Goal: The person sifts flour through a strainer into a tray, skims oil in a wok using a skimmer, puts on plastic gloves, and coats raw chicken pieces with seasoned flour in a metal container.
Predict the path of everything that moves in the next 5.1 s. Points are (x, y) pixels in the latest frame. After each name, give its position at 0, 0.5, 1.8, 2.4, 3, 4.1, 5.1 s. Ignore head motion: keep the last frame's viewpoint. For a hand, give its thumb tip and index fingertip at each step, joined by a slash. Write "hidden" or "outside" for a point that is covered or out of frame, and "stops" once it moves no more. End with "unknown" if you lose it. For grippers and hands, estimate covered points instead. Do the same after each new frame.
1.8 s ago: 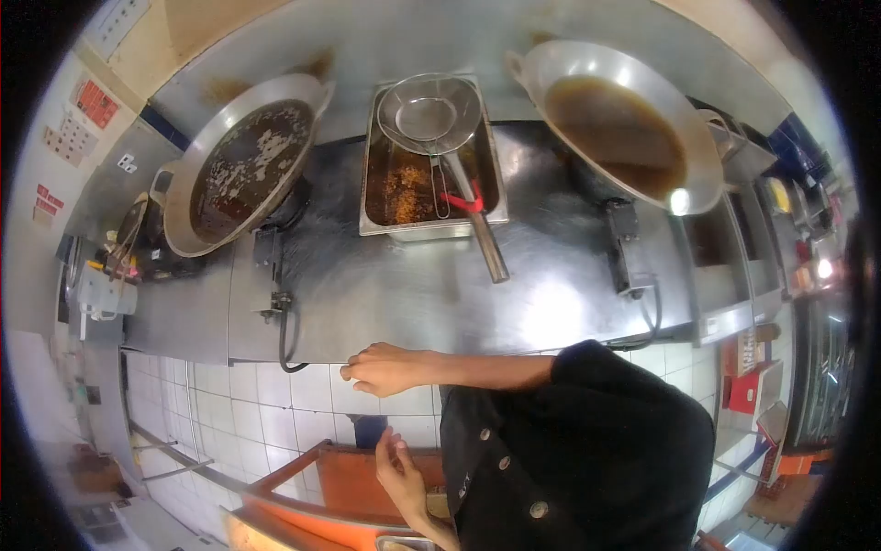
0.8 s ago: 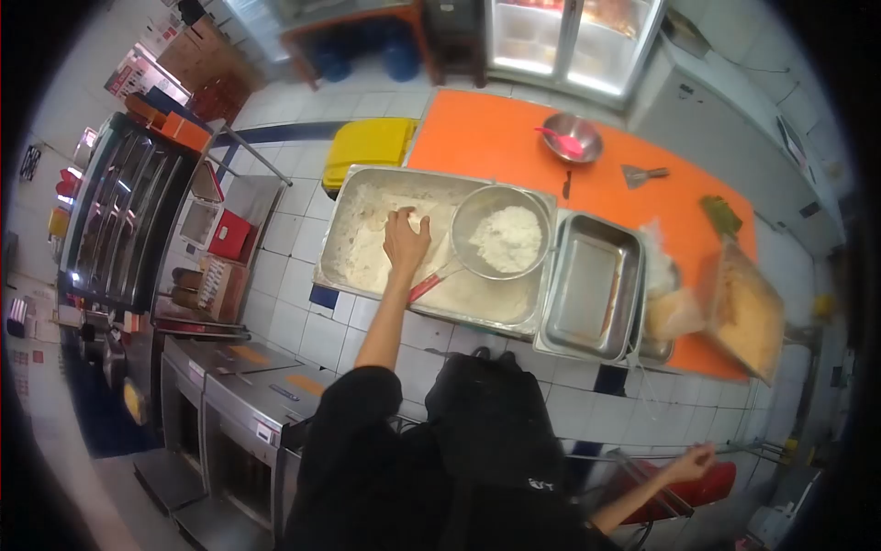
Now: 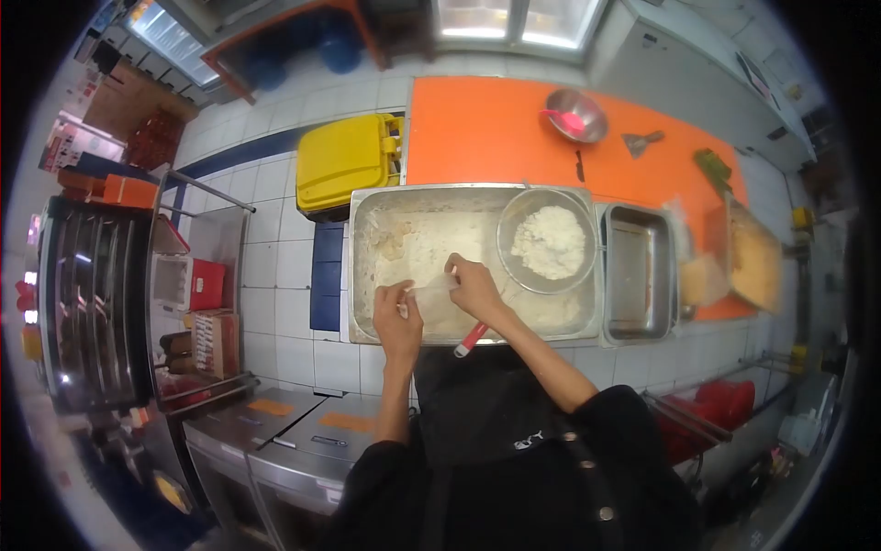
left hand: (414, 291)/(413, 286) (432, 292)/(432, 278) unknown
right hand: (449, 280)/(452, 271) (425, 292)/(421, 276) (592, 306)/(589, 304) stops

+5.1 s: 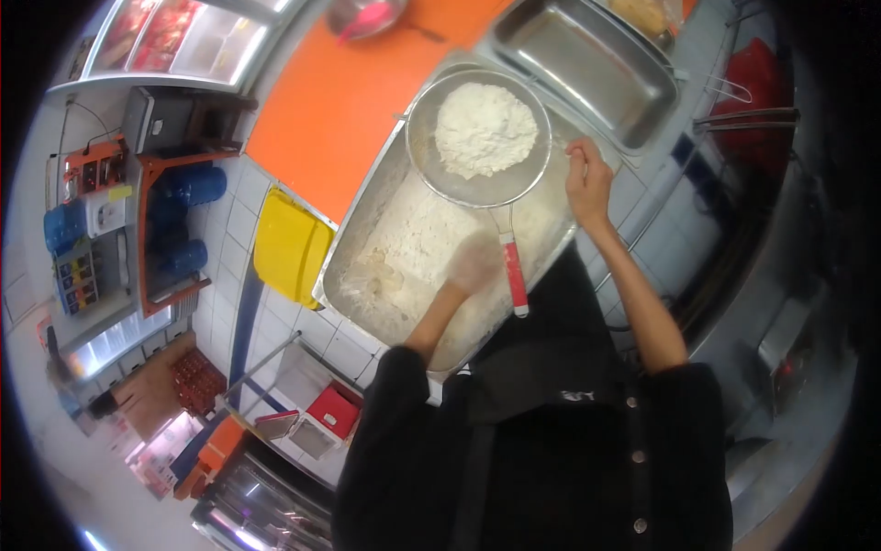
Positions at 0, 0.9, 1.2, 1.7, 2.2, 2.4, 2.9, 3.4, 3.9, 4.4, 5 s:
left hand: (498, 257)/(499, 242) (523, 263)/(516, 252) (471, 223)/(451, 201) (470, 242)/(457, 233) (503, 181)/(500, 170) (531, 218)/(532, 203) (478, 292)/(483, 269) (512, 263)/(504, 247) (473, 194)/(470, 199) (401, 282)/(380, 265) (468, 281)/(476, 270)
right hand: (578, 149)/(572, 151) (573, 151)/(567, 155) (578, 153)/(570, 155) (582, 153)/(577, 155) (582, 154)/(576, 156) (581, 149)/(575, 149) (583, 151)/(577, 153) (578, 153)/(570, 154) (576, 154)/(569, 154) (438, 332)/(439, 300) (482, 276)/(483, 258)

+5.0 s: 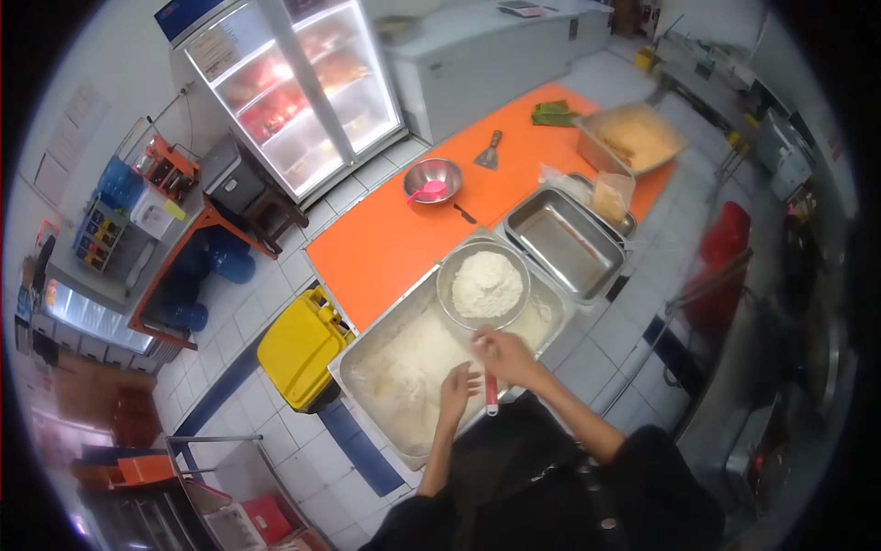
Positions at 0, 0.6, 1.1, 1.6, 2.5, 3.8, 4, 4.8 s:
round mesh strainer with red handle: (483, 285) (482, 306) (475, 323) (479, 315) (484, 336) stops
left hand: (459, 372)/(465, 370) (497, 376)/(505, 386) (496, 378)/(503, 388) (499, 386)/(507, 394) (496, 405)/(502, 417) (501, 400)/(505, 410) (502, 404)/(507, 418) (508, 393)/(514, 402)
right hand: (474, 351)/(476, 343) (605, 419)/(604, 422) (603, 436)/(599, 441) (608, 429)/(602, 431) (605, 416)/(600, 422) (617, 413)/(614, 420) (617, 414)/(614, 420) (617, 405)/(612, 414)

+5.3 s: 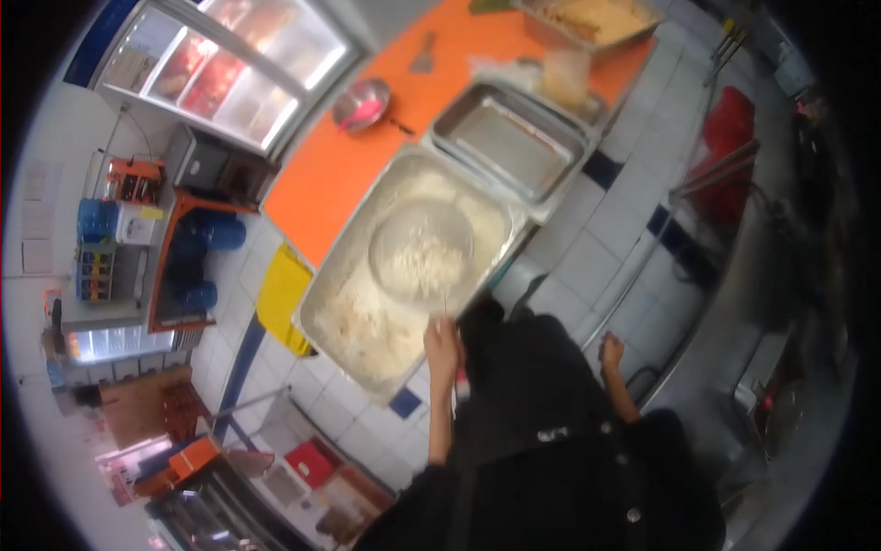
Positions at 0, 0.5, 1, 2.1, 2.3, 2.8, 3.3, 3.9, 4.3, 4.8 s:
round mesh strainer with red handle: (421, 251) (368, 246) (406, 258) (411, 239) (414, 243) (417, 252) (400, 248) (391, 268) (379, 278) (416, 273)
left hand: (440, 322)/(451, 329) (415, 341)/(429, 351) (432, 329)/(443, 339) (434, 322)/(444, 335) (433, 326)/(445, 340) (438, 330)/(448, 347) (421, 322)/(432, 337) (425, 338)/(433, 351) (420, 349)/(433, 361) (440, 337)/(453, 344)
right hand: (609, 331)/(601, 341) (612, 320)/(602, 330) (611, 329)/(602, 339) (608, 306)/(600, 317) (607, 301)/(600, 313) (607, 308)/(600, 319) (596, 304)/(589, 315) (599, 322)/(591, 331) (598, 321)/(589, 330) (609, 320)/(602, 326)

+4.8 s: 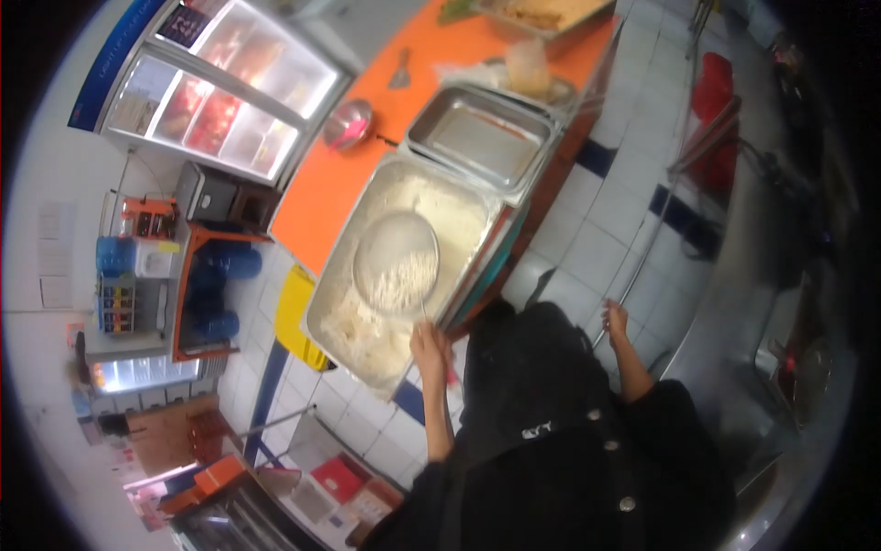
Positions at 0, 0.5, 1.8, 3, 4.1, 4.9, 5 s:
round mesh strainer with red handle: (396, 263) (325, 247) (286, 375) (247, 378) hidden (280, 370) (271, 396)
left hand: (424, 322)/(439, 327) (385, 334)/(405, 345) (317, 427)/(327, 421) (255, 401)/(259, 403) (294, 361)/(294, 355) (283, 403)/(284, 399) (280, 420)/(280, 417)
right hand: (609, 298)/(603, 306) (607, 301)/(603, 310) (475, 376)/(481, 382) (331, 364)/(334, 367) (365, 436)/(365, 439) (387, 425)/(389, 420) (392, 424)/(393, 419)

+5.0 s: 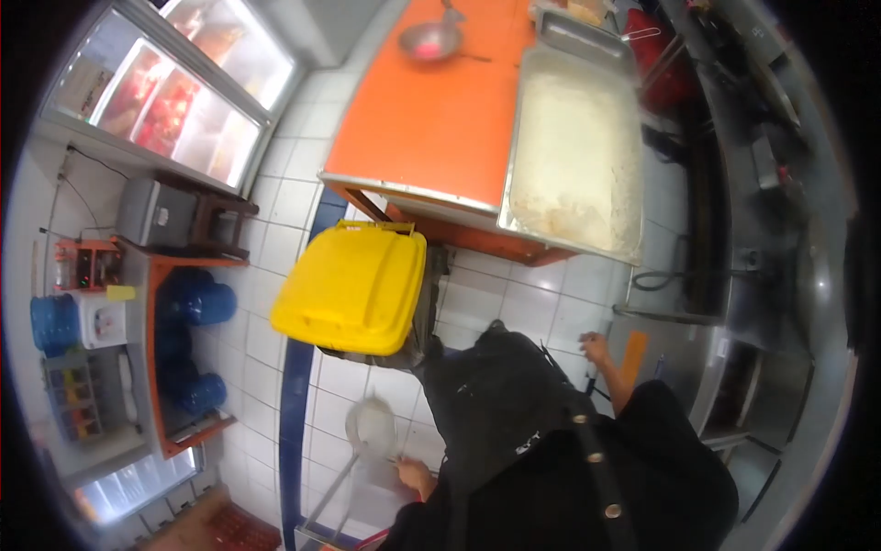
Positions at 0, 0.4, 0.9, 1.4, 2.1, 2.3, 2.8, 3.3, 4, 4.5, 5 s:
round mesh strainer with red handle: (370, 427) (363, 347) hidden hidden hidden hidden hidden hidden hidden hidden hidden
yellow trash bin lid: (351, 288) (397, 290) (397, 290) (397, 290) (397, 290) (397, 290) (397, 290) (397, 290) hidden hidden hidden
left hand: (404, 451)/(398, 449) (398, 397)/(388, 391) (450, 234)/(447, 230) (498, 326)/(500, 318) (459, 516)/(462, 513) (437, 539)/(438, 535) (462, 547)/(463, 542) (558, 423)/(558, 418) (711, 332)/(711, 323) (820, 258)/(822, 260) (825, 243)/(824, 243)
right hand: (583, 344)/(578, 340) (590, 354)/(585, 356) (538, 459)/(533, 462) (416, 478)/(406, 474) (386, 529)/(375, 528) (405, 533)/(397, 536) (427, 525)/(419, 523) outside/(497, 547) (613, 418)/(609, 418) (648, 373)/(644, 370) (709, 296)/(705, 294)

